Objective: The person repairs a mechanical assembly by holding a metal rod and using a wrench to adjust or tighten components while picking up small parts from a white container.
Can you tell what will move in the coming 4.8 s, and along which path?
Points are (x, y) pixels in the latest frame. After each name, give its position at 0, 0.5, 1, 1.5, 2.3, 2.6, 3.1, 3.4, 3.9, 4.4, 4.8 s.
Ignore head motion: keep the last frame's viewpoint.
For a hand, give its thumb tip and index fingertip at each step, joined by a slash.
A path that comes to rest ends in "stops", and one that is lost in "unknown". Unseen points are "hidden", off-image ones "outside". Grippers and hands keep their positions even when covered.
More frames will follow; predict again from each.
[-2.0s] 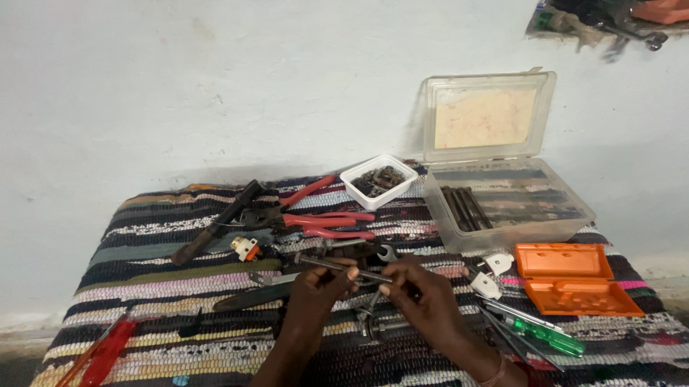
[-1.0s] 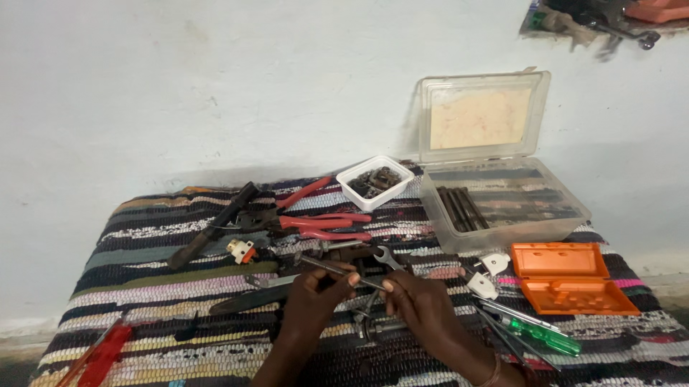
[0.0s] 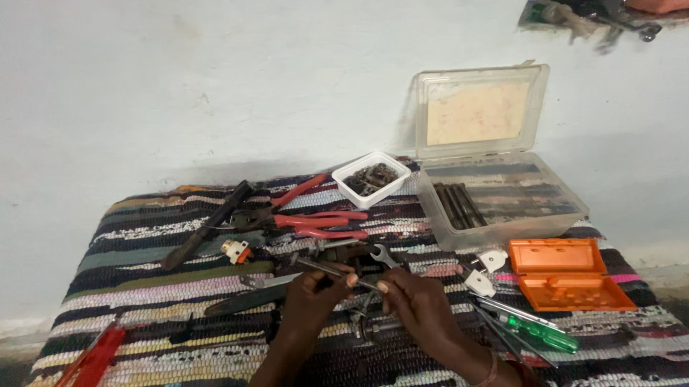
left hand: (352, 277)/(352, 275) (351, 279)/(349, 285) (352, 280)/(349, 283) (355, 279)/(353, 282) (352, 274)/(357, 281) (356, 284)/(357, 281) (362, 289)/(360, 279) (356, 275)/(358, 282) (360, 280)/(358, 285) stops
right hand: (380, 284)/(378, 287) (374, 297)/(376, 291) (373, 300)/(373, 284) (373, 298)/(373, 283) (384, 285)/(377, 296) (375, 293)/(372, 296) (381, 287)/(375, 292) stops

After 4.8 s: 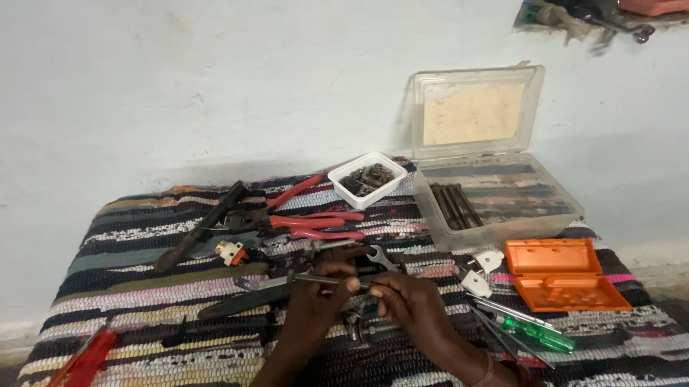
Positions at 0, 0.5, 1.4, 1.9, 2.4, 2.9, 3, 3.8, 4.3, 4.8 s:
left hand: (357, 280)/(351, 274) (364, 279)/(357, 285) (356, 284)/(347, 290) (357, 285)/(355, 286) (361, 292)/(358, 280) (360, 295)/(361, 282) (365, 296)/(357, 267) (362, 297)/(361, 282) (361, 296)/(361, 277) (352, 285)/(352, 286)
right hand: (376, 290)/(369, 287) (378, 291)/(370, 285) (375, 291)/(369, 290) (374, 291)/(367, 290) (374, 292)/(367, 290) (373, 292)/(365, 290) (373, 291)/(366, 289) (370, 293)/(364, 290) (372, 291)/(366, 286) (365, 301)/(364, 292)

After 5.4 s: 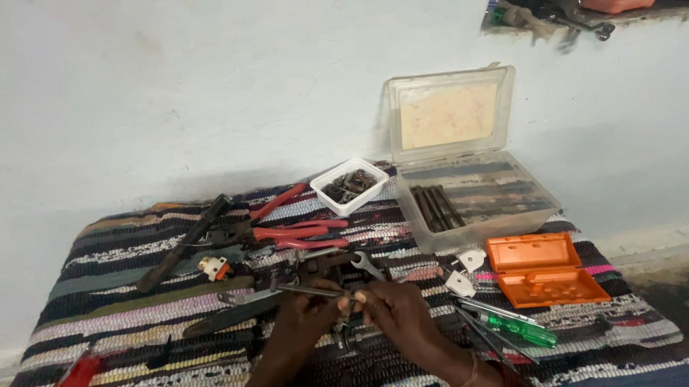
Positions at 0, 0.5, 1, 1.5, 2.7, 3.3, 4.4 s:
left hand: (346, 296)/(342, 299) (337, 294)/(338, 290) (336, 292)/(339, 289) (339, 291)/(341, 294) (337, 290)/(340, 288) (336, 289)/(337, 286) (337, 290)/(340, 292)
right hand: (359, 291)/(361, 310) (361, 292)/(355, 295) (362, 286)/(357, 302) (373, 285)/(357, 288) (365, 285)/(359, 295) (364, 294)/(360, 289) (365, 291)/(357, 289)

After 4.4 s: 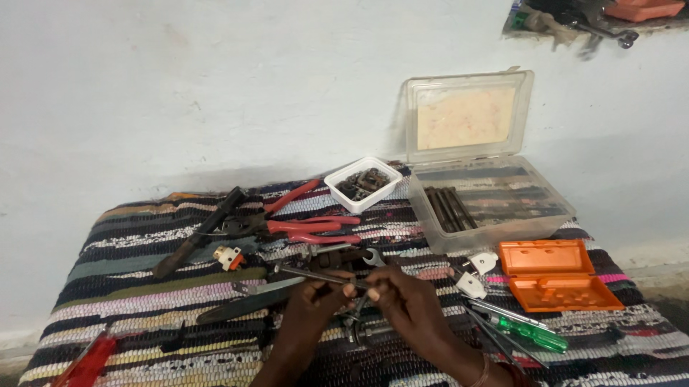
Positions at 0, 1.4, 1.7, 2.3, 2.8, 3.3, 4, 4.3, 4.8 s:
right hand: (377, 287)/(369, 285) (372, 292)/(369, 289) (372, 294)/(370, 277) (374, 285)/(359, 289) (369, 289)/(359, 287) (369, 299)/(365, 289) (365, 298)/(371, 299) (367, 301)/(363, 288) (366, 299)/(362, 288)

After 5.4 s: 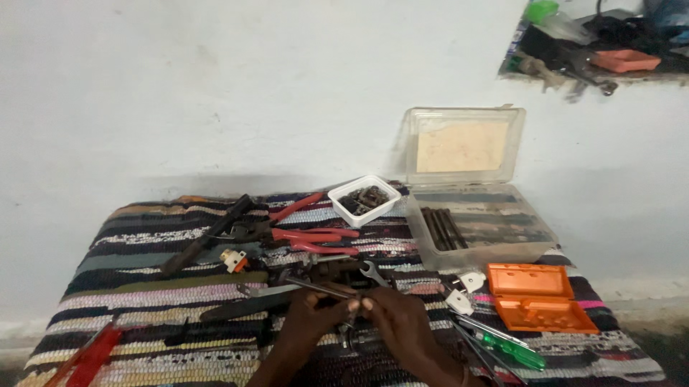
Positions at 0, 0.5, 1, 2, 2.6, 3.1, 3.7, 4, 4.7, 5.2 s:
long metal bolt with nut: (322, 289) (322, 291) (325, 261) (325, 265) stops
left hand: (353, 300)/(351, 296) (350, 299)/(351, 295) (359, 268)/(356, 269) (357, 276)/(355, 267) (354, 274)/(353, 265) (353, 273)/(353, 270) (354, 274)/(351, 266) (355, 275)/(353, 269) stops
right hand: (366, 298)/(363, 303) (368, 305)/(362, 294) (371, 278)/(367, 272) (367, 273)/(367, 266) (364, 275)/(362, 264) (363, 274)/(361, 275) (367, 271)/(365, 267) (369, 269)/(365, 278) (364, 274)/(360, 275) (364, 272)/(364, 284)

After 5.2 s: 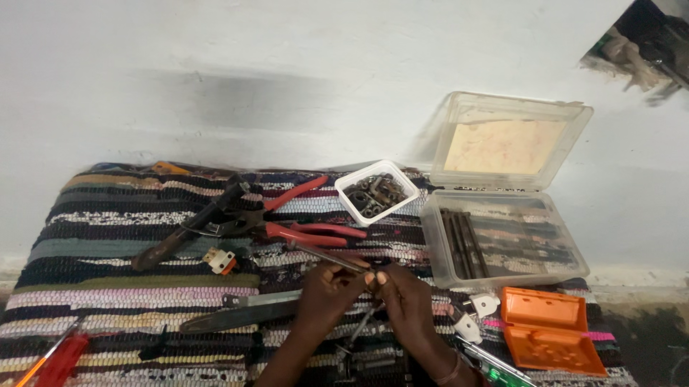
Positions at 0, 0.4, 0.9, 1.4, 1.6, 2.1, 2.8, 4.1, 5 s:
right hand: (379, 271)/(376, 283) (377, 277)/(374, 285) (383, 274)/(374, 276) (380, 278)/(375, 275) (376, 278)/(371, 283) (375, 279)/(368, 283) (376, 281)/(368, 287) (372, 284)/(381, 270) (371, 288)/(381, 270)

